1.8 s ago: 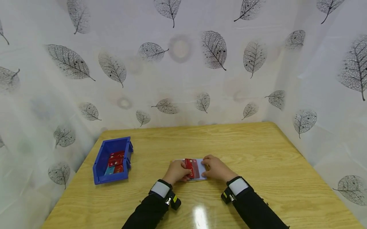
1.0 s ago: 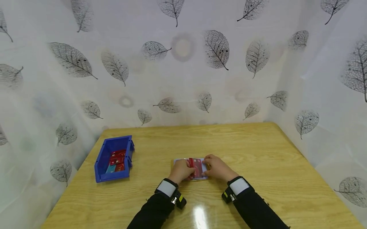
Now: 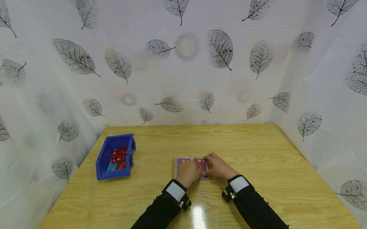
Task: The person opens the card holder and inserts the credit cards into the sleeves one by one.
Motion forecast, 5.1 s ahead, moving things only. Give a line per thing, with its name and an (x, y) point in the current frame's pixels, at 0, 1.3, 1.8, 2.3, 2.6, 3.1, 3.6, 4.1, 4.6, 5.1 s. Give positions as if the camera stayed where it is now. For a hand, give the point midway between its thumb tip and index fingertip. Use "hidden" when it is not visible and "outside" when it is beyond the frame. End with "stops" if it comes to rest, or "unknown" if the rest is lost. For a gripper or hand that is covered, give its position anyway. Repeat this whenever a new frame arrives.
left hand: (196, 172) (182, 174) (186, 176) (185, 175) (184, 174) (161, 159) (117, 155) (121, 160) (121, 160) (119, 157)
right hand: (203, 166) (202, 167) (202, 161) (191, 165) (192, 171) (192, 176) stops

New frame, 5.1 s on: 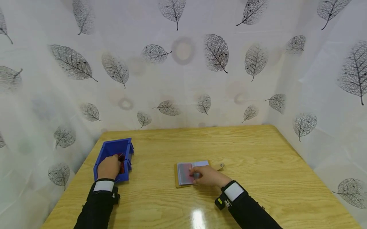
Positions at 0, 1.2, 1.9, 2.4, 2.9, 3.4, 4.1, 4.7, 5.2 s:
red card with black stripe: hidden (187, 166) (199, 170) (199, 171) (199, 170) (199, 171) (197, 171) (190, 172) (186, 173)
left hand: (116, 162) (183, 165) (185, 177) stops
right hand: (190, 180) (188, 164) (201, 167) (201, 169) (201, 167) (201, 169) (199, 169) (193, 168) (191, 171)

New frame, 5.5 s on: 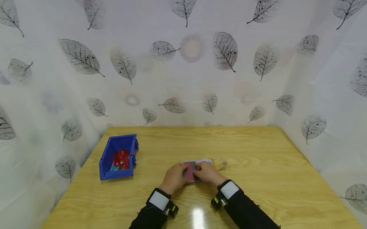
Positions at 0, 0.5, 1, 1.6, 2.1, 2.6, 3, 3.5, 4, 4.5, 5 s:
yellow card holder with clear sleeves: (196, 171) (188, 176) stops
red card with black stripe: (190, 172) (180, 175) (180, 176) (180, 176) (180, 176) (180, 176) (180, 176) (180, 176) hidden hidden hidden
red card with black stripe: hidden hidden hidden hidden hidden (117, 149) (122, 137) (166, 157) (182, 173) (184, 175) (185, 175)
left hand: (188, 175) (178, 177) (143, 148) (125, 159) (125, 162) (117, 159) (119, 140) (161, 158) (178, 170) (179, 169) (182, 170)
right hand: (194, 173) (202, 173) stops

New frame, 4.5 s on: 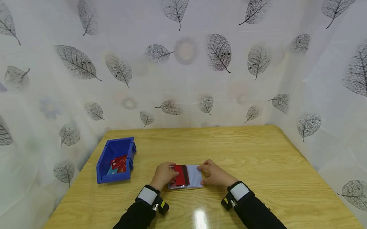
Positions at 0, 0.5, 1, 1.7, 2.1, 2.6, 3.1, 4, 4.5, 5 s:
yellow card holder with clear sleeves: (186, 177) (186, 177) (186, 177) (186, 177) (187, 178) (186, 179) (196, 177) (201, 175) stops
red card with black stripe: hidden hidden hidden hidden hidden (179, 179) (189, 177) hidden hidden hidden
red card with black stripe: (181, 176) (183, 176) (188, 175) (194, 175) (195, 177) (194, 177) (204, 175) hidden hidden hidden
left hand: (176, 170) (179, 171) (184, 170) (189, 171) (188, 171) (180, 184) (190, 182) (192, 179) (142, 150) (122, 169)
right hand: (198, 176) (198, 176) (198, 175) (198, 175) (198, 174) (197, 174) (205, 169) (199, 174) (199, 176) (199, 178)

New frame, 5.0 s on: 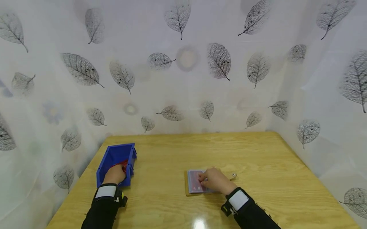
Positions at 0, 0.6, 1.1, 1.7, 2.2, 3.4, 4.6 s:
red card with black stripe: hidden hidden hidden (120, 163) (138, 148) (203, 168) (210, 178)
left hand: (122, 174) (120, 172) (122, 173) (117, 171) (136, 150) (195, 175) (196, 184)
right hand: (199, 184) (200, 183) (199, 184) (200, 183) (199, 181) (207, 166) (215, 177)

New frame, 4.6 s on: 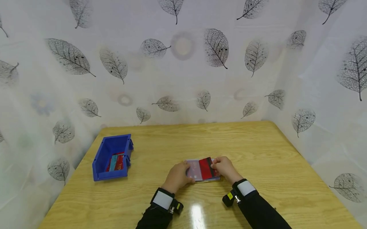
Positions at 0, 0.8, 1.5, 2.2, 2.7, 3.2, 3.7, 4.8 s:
yellow card holder with clear sleeves: (202, 170) (201, 171) (201, 170) (201, 171) (200, 170) (200, 170) (200, 170) (188, 170)
red card with black stripe: (206, 169) (206, 169) (205, 169) (205, 165) (203, 169) (196, 169) (192, 169) (180, 169)
left hand: (193, 174) (192, 174) (192, 173) (192, 173) (192, 173) (192, 173) (191, 173) (177, 171)
right hand: (212, 167) (211, 167) (210, 168) (209, 164) (207, 168) (201, 168) (201, 168) (204, 167)

